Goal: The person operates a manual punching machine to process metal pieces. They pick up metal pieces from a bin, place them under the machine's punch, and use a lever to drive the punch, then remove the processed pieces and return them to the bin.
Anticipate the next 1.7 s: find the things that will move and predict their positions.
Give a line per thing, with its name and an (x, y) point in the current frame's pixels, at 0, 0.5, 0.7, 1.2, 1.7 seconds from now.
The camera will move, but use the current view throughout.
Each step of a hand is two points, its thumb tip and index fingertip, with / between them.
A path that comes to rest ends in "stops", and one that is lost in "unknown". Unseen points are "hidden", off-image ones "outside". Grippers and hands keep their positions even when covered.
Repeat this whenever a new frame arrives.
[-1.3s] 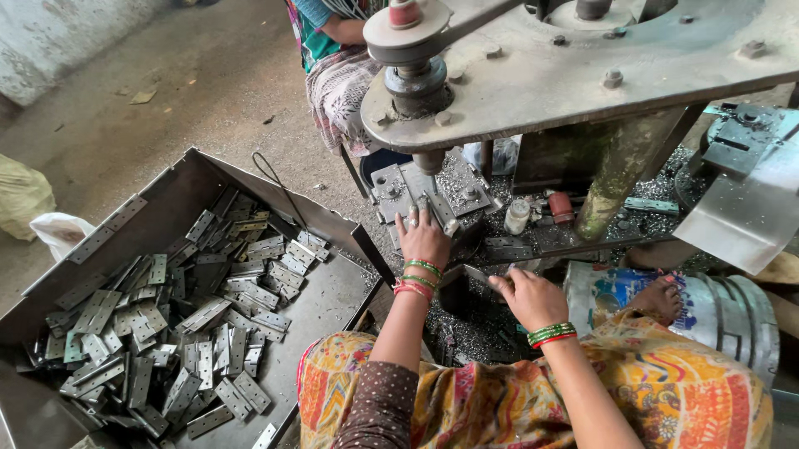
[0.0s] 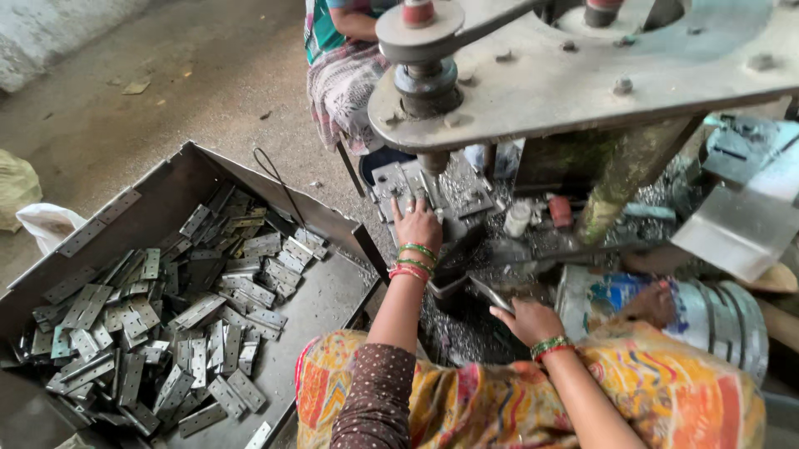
metal machine lever handle: (491, 294) (492, 295) (494, 278) (517, 266) (516, 267)
steel hinge plate: (227, 397) (227, 397) (227, 397) (227, 397) (227, 369)
left hand: (430, 217)/(427, 216) (431, 205)/(428, 204) (432, 228)/(432, 211) (261, 361)/(254, 360) (248, 376)/(235, 370)
right hand: (490, 309)/(517, 313) (493, 305)/(514, 306) (507, 290)/(519, 293) (541, 265)/(549, 268) (533, 264)/(547, 268)

